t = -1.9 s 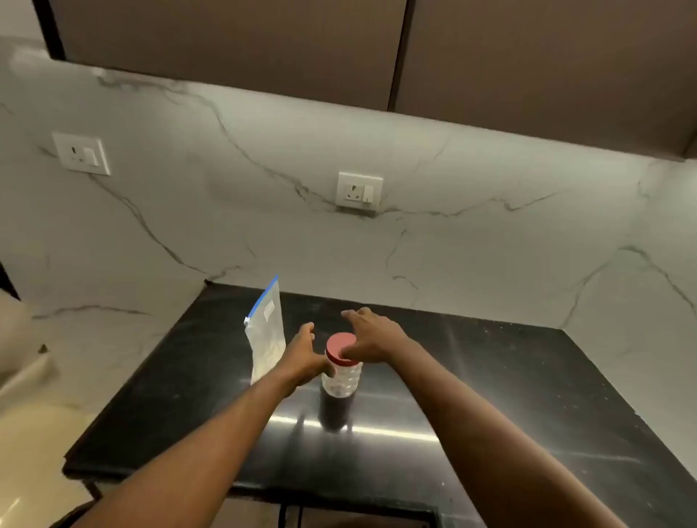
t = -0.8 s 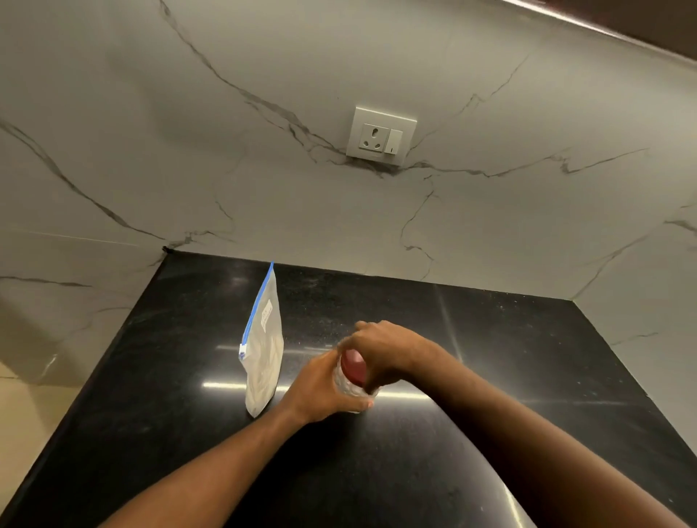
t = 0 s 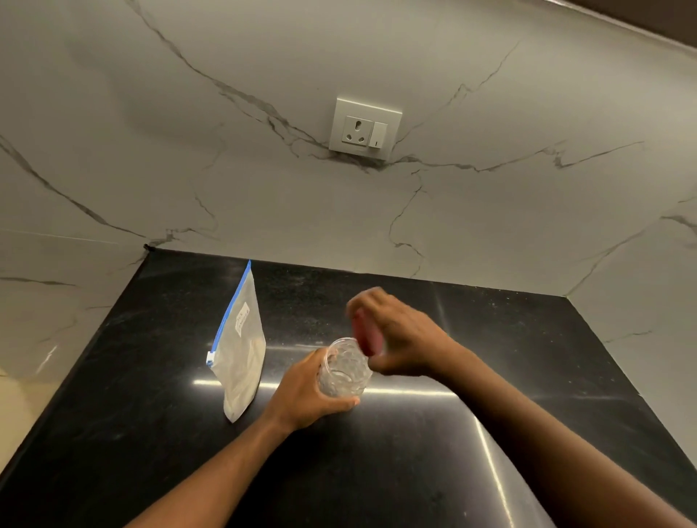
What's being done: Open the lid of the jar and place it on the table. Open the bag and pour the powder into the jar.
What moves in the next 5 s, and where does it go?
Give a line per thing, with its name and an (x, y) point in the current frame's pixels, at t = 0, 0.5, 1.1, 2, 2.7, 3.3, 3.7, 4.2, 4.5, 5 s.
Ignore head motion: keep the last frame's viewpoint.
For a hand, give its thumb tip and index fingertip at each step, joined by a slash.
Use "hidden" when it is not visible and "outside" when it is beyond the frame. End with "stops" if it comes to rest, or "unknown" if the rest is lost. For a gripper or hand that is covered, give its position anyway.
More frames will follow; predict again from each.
red jar lid: (367, 330) (394, 369) stops
left hand: (361, 402)/(344, 351) (369, 399)/(339, 348) (250, 386)/(233, 379) (210, 375)/(201, 368) (186, 331)/(195, 326) (232, 310)/(238, 303) (235, 314)/(241, 305) (239, 321)/(244, 314) (238, 311)/(243, 312) (208, 298)/(224, 299)
right hand: (365, 361)/(349, 310) (375, 388)/(397, 391) (302, 330)/(294, 320) (233, 325)/(211, 318) (244, 276)/(259, 280) (243, 297)/(236, 310) (248, 299)/(240, 307) (247, 300)/(243, 318) (248, 300)/(241, 319) (270, 308)/(271, 321)

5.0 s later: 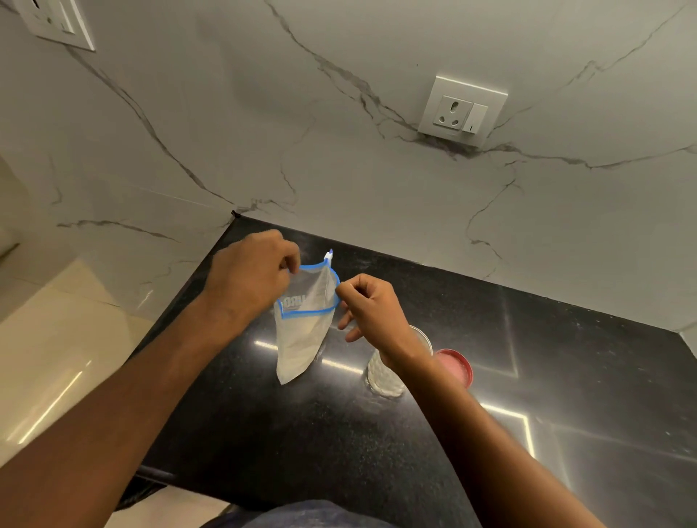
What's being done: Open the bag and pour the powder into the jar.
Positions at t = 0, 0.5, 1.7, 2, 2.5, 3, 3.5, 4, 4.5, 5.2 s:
clear zip bag with blue seal: (304, 320) (304, 325) (508, 314) (519, 333) (502, 335) (496, 330) (492, 325) (493, 324) (488, 326) (493, 323)
left hand: (284, 266)/(297, 268) (340, 262)/(332, 274) (528, 262)/(529, 270) (482, 288)/(484, 298) (431, 293)/(437, 302) (406, 293)/(415, 295) (402, 292)/(411, 295) stops
right hand: (339, 285)/(337, 297) (334, 290)/(326, 300) (593, 337)/(580, 332) (621, 340)/(608, 340) (603, 334)/(603, 333) (578, 309)/(597, 306) (570, 305)/(591, 302) (573, 303)/(588, 295) (568, 300)/(582, 278) (564, 292)/(582, 273)

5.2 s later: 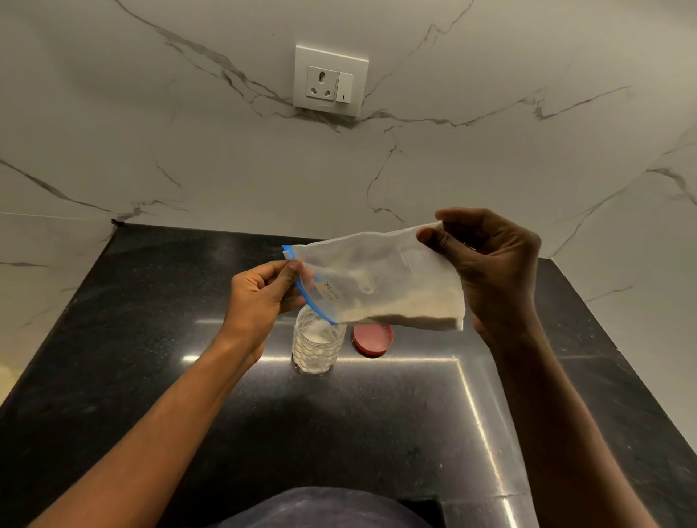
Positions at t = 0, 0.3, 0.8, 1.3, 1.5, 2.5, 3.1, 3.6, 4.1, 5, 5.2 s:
clear zip bag with blue seal: (381, 279) (381, 281) (379, 284) (383, 291) (380, 298) (369, 294) (369, 289) (367, 290) (369, 286) stops
left hand: (295, 267)/(306, 266) (297, 269)/(307, 266) (298, 274)/(308, 271) (385, 281)/(381, 224) (398, 263)/(406, 264) (293, 292)/(292, 287) (297, 291)/(304, 286) stops
right hand: (427, 236)/(440, 217) (429, 239)/(443, 219) (425, 244)/(439, 228) (429, 256)/(439, 242) (432, 263)/(442, 249) (435, 272)/(425, 267) (429, 254)/(424, 246) (417, 251)/(414, 240) (420, 245)/(419, 244) (416, 243)/(411, 238) (417, 238)/(415, 235)

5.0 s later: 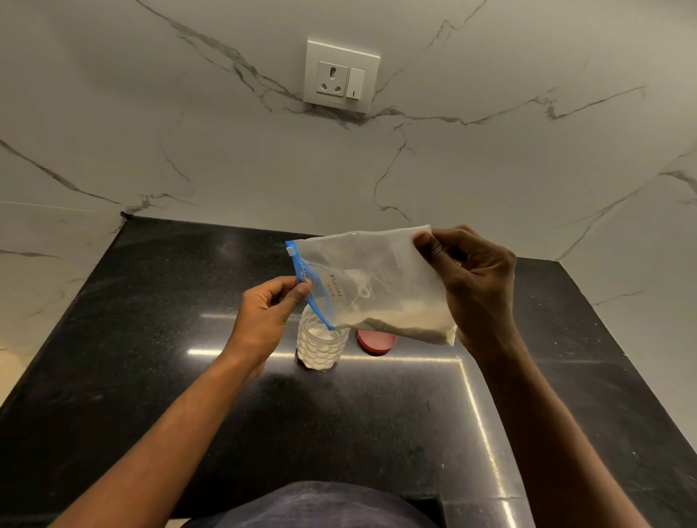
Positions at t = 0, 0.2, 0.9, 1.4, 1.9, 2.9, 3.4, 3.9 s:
right hand: (424, 240)/(420, 235) (426, 235)/(423, 232) (426, 235)/(421, 232) (426, 236)/(420, 232) (417, 239)/(409, 240) (416, 234)/(411, 239) (412, 233)/(409, 238) (413, 226)/(409, 234)

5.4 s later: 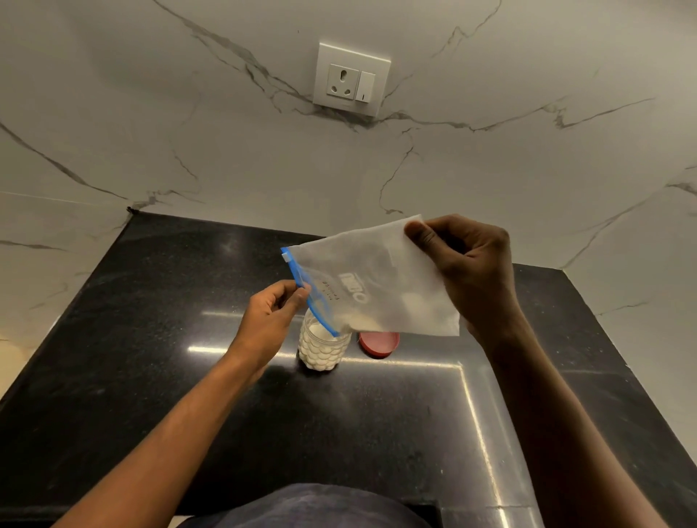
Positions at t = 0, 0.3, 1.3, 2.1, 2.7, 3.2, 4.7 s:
clear zip bag with blue seal: (372, 280) (367, 283) (359, 281) (364, 288) (365, 272) (351, 283) (379, 283)
left hand: (305, 289)/(314, 286) (315, 288)/(319, 283) (308, 290)/(312, 284) (304, 304)/(307, 292) (305, 300)/(306, 292) (304, 300)/(305, 291) (308, 285)/(311, 278)
right hand: (411, 228)/(407, 235) (411, 237)/(403, 236) (407, 286)/(411, 292) (420, 275)/(418, 267) (412, 268)/(421, 274) (402, 278)/(405, 277) (436, 256)/(434, 255)

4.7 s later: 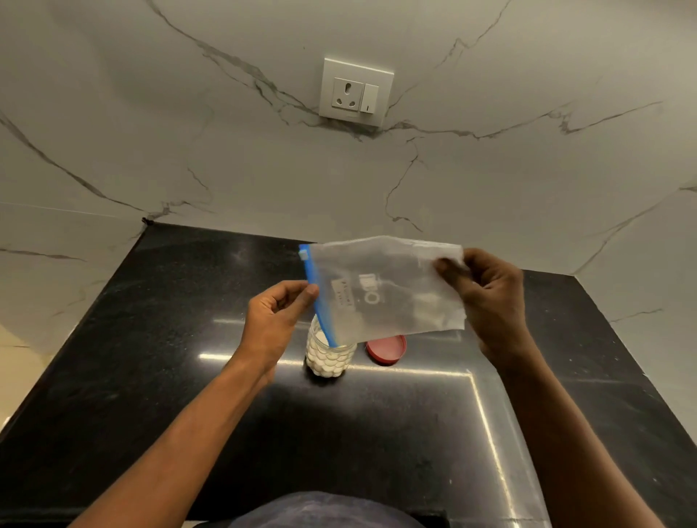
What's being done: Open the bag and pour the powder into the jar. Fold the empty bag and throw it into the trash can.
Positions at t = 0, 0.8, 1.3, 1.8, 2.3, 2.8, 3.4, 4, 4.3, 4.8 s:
clear zip bag with blue seal: (383, 290) (355, 348) (356, 354) (367, 355) (356, 339) (362, 341) (371, 317) (383, 318) (363, 318) (355, 325)
left hand: (313, 292)/(317, 286) (370, 291)/(381, 289) (412, 302)/(408, 298) (346, 302)/(351, 299) (331, 297)/(329, 272) (341, 322)/(342, 294) (324, 367)/(334, 310) (366, 322)/(362, 317) (347, 307)/(361, 314) (344, 284)/(375, 295)
right hand: (440, 263)/(438, 261) (427, 296)/(418, 281) (419, 303)/(405, 300) (431, 297)/(421, 302) (434, 286)/(423, 290) (388, 328)/(387, 310) (407, 332)/(401, 323) (374, 322)/(382, 298) (367, 315)/(377, 293) (353, 323)/(365, 285)

